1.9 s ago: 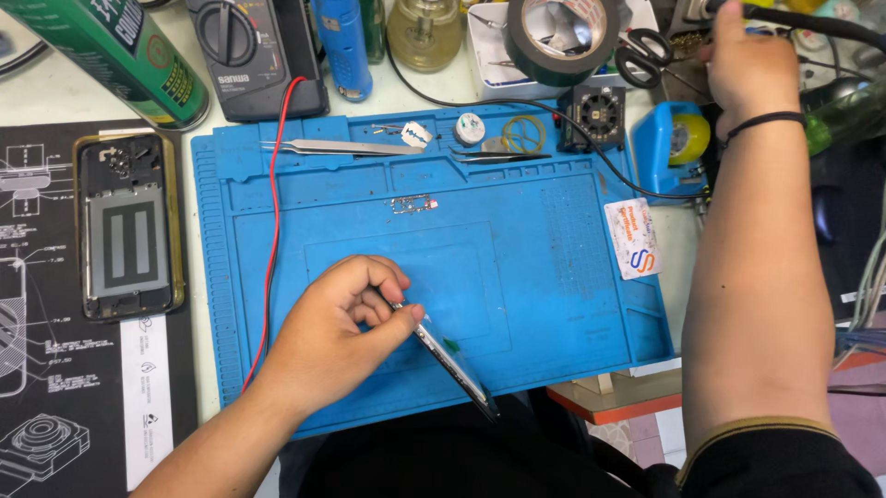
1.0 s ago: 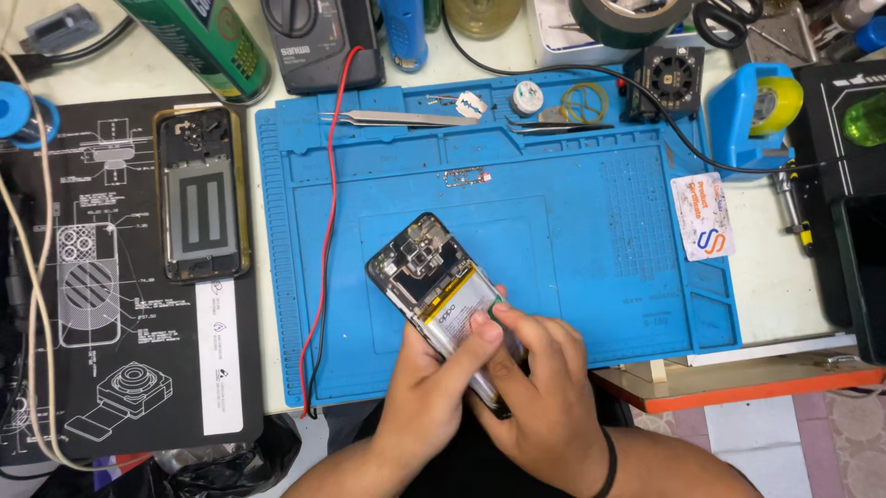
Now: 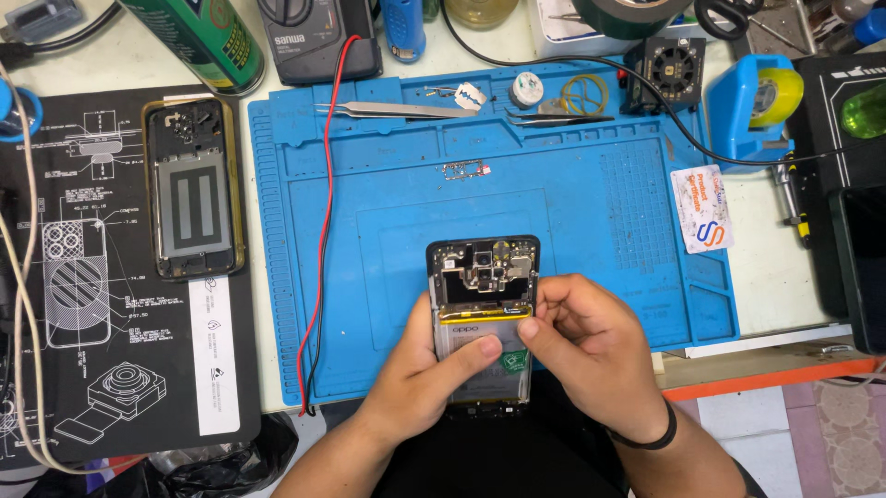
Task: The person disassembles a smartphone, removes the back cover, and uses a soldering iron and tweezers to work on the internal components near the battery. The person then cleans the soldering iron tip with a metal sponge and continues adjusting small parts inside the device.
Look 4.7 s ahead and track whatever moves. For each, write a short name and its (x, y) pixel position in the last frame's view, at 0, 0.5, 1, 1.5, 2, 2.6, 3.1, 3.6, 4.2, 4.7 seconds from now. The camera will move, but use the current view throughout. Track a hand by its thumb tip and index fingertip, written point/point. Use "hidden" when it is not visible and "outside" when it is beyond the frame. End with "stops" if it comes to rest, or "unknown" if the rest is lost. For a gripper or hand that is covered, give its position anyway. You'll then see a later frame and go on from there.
opened smartphone with exposed battery: (483, 325) (469, 309) (477, 303) (456, 290) (467, 294) (504, 313) (495, 308) (508, 290) (514, 295) (532, 297)
left hand: (487, 344)/(482, 297) (477, 329)/(467, 288) (482, 330)/(480, 284) (461, 309)/(454, 270) (471, 318)/(467, 278) (486, 381)/(505, 300) (513, 410)/(482, 274) (543, 406)/(507, 276) (554, 408)/(516, 282) (569, 405)/(533, 283)
right hand: (526, 326)/(525, 306) (505, 311)/(514, 289) (510, 304)/(515, 280) (521, 317)/(507, 294) (518, 322)/(515, 300) (529, 302)/(510, 272) (518, 341)/(510, 283) (544, 333)/(544, 288) (555, 338)/(556, 296) (573, 328)/(574, 292)

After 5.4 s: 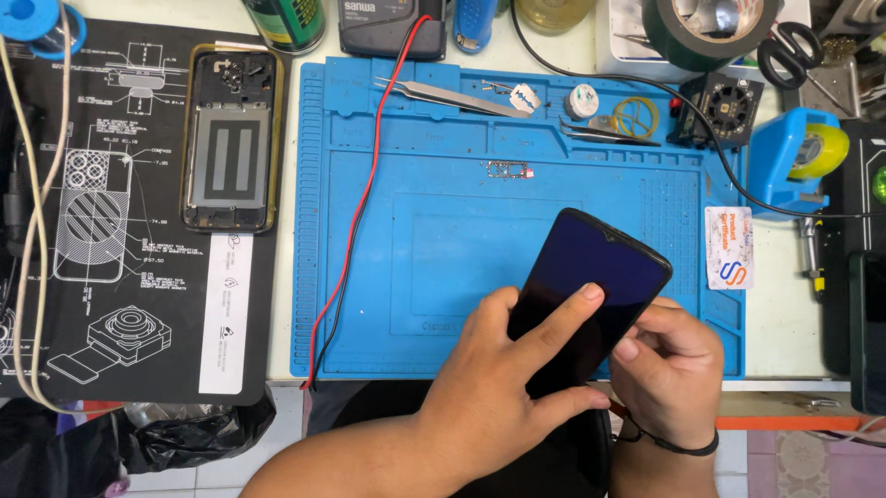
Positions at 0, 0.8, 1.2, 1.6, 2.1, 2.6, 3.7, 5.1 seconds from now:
opened smartphone with exposed battery: (579, 304) (590, 304) (588, 302) (586, 301) (594, 302) (586, 285) (408, 277) (437, 296)
silver tweezers: (451, 97) (451, 97) (451, 97) (451, 97) (451, 97) (451, 97) (451, 97) (535, 365)
left hand: (599, 407)/(592, 293) (605, 400)/(601, 292) (603, 399)/(601, 290) (603, 398)/(600, 288) (606, 397)/(605, 291) (575, 371)/(575, 256) (445, 328)/(432, 245) (485, 356)/(439, 268)
right hand: (622, 342)/(625, 320) (631, 338)/(630, 309) (628, 337)/(630, 305) (628, 335)/(626, 310) (636, 337)/(636, 310) (643, 350)/(620, 301) (538, 283)/(545, 248) (534, 392)/(516, 348)

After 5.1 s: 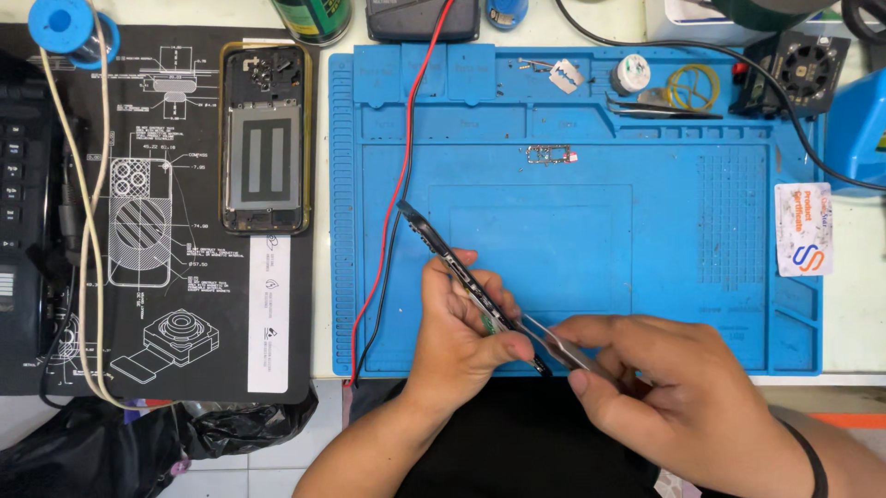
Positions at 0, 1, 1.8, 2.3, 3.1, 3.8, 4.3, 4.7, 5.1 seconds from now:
silver tweezers: (581, 360) (577, 370) (569, 371) (563, 371) (577, 378) (569, 378) (571, 380) (558, 375) (570, 373)
right hand: (579, 385)/(558, 340) (561, 376)/(559, 336) (547, 357)/(552, 326) (534, 344)/(544, 317) (550, 374)/(556, 335) (539, 362)/(547, 331) (541, 365)/(546, 334) (535, 349)/(543, 322) (536, 357)/(544, 327)

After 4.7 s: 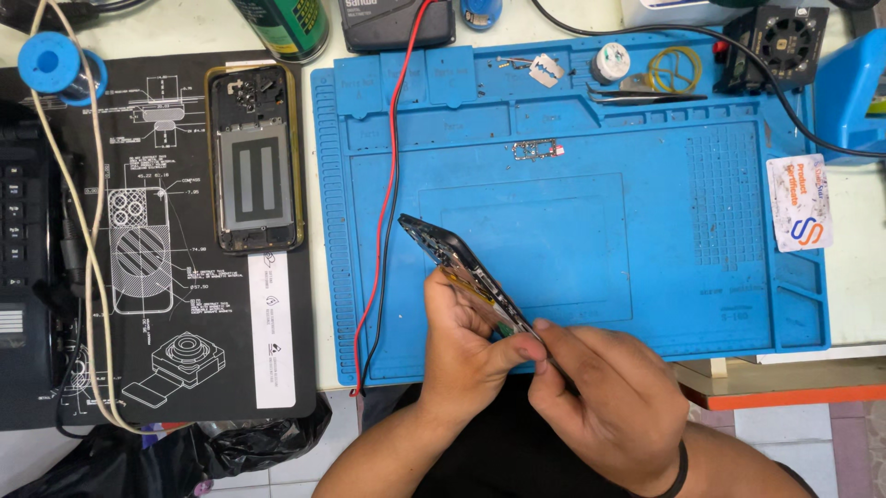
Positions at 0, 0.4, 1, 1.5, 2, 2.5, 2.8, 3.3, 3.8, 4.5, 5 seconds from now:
silver tweezers: (562, 371) (574, 367) (574, 372) (575, 374) (574, 375) (568, 374) (566, 372) (574, 378) (573, 375) (578, 382) (581, 386)
left hand: (530, 349)/(480, 259) (531, 352)/(487, 260) (535, 355)/(487, 272) (533, 354)/(486, 266) (533, 357)/(485, 269) (532, 349)/(480, 265) (528, 346)/(478, 271) (524, 346)/(471, 271) (531, 353)/(477, 276) stops
right hand: (540, 346)/(545, 318) (541, 354)/(547, 323) (544, 356)/(551, 323) (548, 360)/(552, 328) (549, 364)/(547, 325) (547, 360)/(546, 324) (547, 355)/(544, 322) (549, 364)/(547, 328) (546, 362)/(545, 325) (550, 368)/(549, 328) (553, 376)/(546, 333)

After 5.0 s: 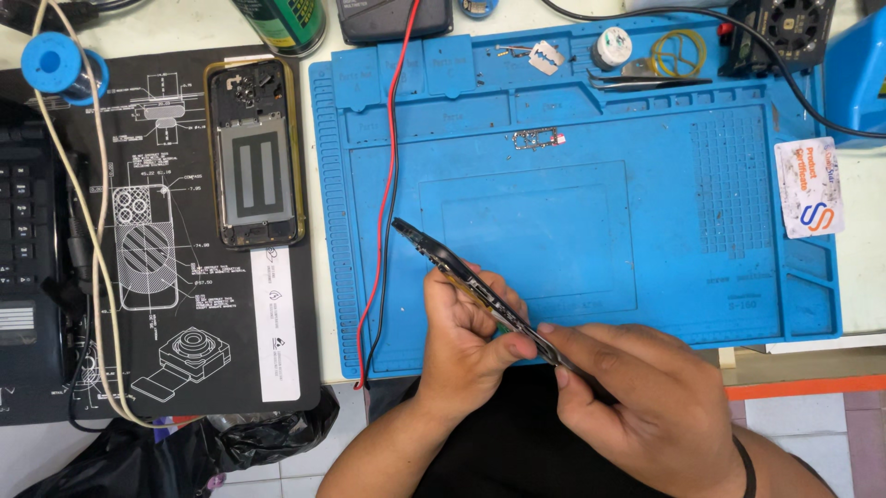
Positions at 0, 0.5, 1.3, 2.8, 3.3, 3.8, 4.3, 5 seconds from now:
silver tweezers: (586, 376) (572, 374) (569, 371) (561, 366) (570, 362) (580, 366) (583, 369) (575, 367)
left hand: (523, 349)/(478, 273) (523, 350)/(477, 275) (532, 343)/(480, 276) (529, 339)/(478, 273) (531, 341)/(477, 273) stops
right hand: (557, 367)/(549, 324) (545, 358)/(544, 323) (547, 348)/(544, 316) (545, 330)/(546, 311) (543, 342)/(550, 317) (549, 352)/(551, 322) (555, 358)/(554, 319) (547, 344)/(547, 315)

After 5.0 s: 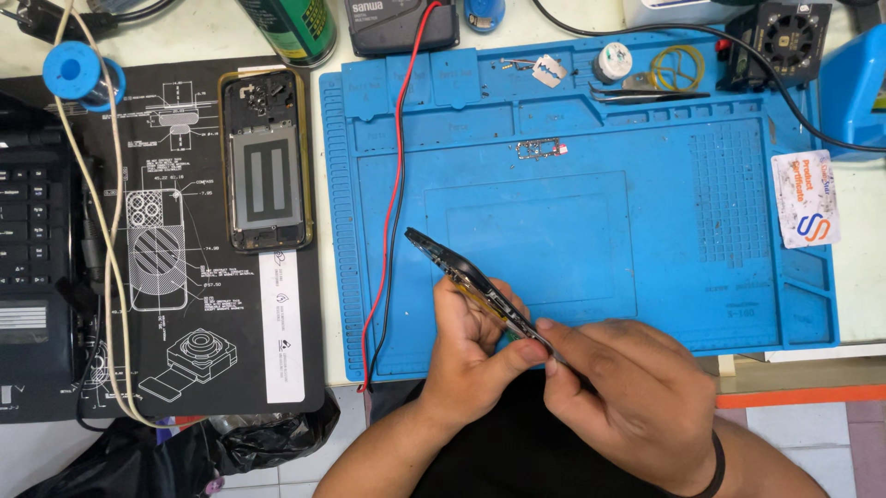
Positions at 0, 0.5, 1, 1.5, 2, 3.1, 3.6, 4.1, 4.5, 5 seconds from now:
opened smartphone with exposed battery: (478, 290) (480, 288) (484, 285) (482, 262) (464, 295) (466, 327) (485, 330) (518, 350) (521, 355) (520, 358)
silver tweezers: (576, 372) (573, 371) (580, 362) (631, 263) (656, 271) stops
left hand: (539, 348)/(489, 281) (537, 347)/(495, 282) (534, 348)/(491, 274) (502, 304)/(472, 250) (510, 332)/(495, 285) (523, 363)/(519, 328) (536, 373)/(529, 318) (548, 397)/(525, 318) (548, 408)/(525, 321) (548, 411)/(518, 319)
right hand: (549, 350)/(549, 321) (548, 349)/(547, 319) (553, 352)/(552, 313) (620, 267)/(618, 235) (578, 325)/(586, 291) (564, 343)/(585, 311) (563, 345)/(579, 320) (582, 350)/(604, 331) (583, 353)/(605, 336) (580, 358)/(603, 340)

